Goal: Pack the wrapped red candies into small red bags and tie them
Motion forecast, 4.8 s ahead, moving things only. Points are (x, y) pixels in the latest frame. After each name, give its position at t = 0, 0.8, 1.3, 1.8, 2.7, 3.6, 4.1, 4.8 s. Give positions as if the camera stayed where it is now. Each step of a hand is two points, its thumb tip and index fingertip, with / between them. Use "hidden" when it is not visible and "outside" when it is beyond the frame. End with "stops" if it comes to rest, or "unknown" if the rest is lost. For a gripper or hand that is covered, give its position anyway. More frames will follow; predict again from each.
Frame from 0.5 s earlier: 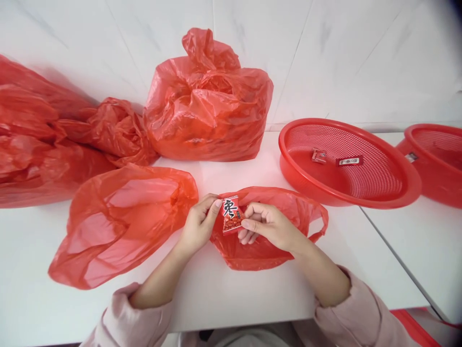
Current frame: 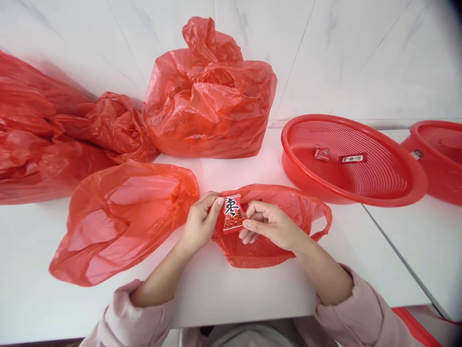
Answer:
red candy with white rectangular label: (352, 159) (352, 159) (352, 159) (346, 157) (338, 155) (243, 207) (244, 208) (247, 208)
left hand: (223, 198)/(226, 210) (221, 205)/(232, 202) (220, 200)/(229, 196) (222, 202)/(229, 196) (222, 202)/(229, 197) (228, 208)/(231, 218) (228, 208)/(231, 219) (225, 204)/(229, 208)
right hand: (243, 221)/(249, 225) (260, 211)/(253, 218) (256, 209)/(250, 211) (339, 142)/(331, 140) (345, 162)/(332, 157) (250, 200)/(253, 215) (257, 195)/(262, 215) (257, 199)/(259, 201)

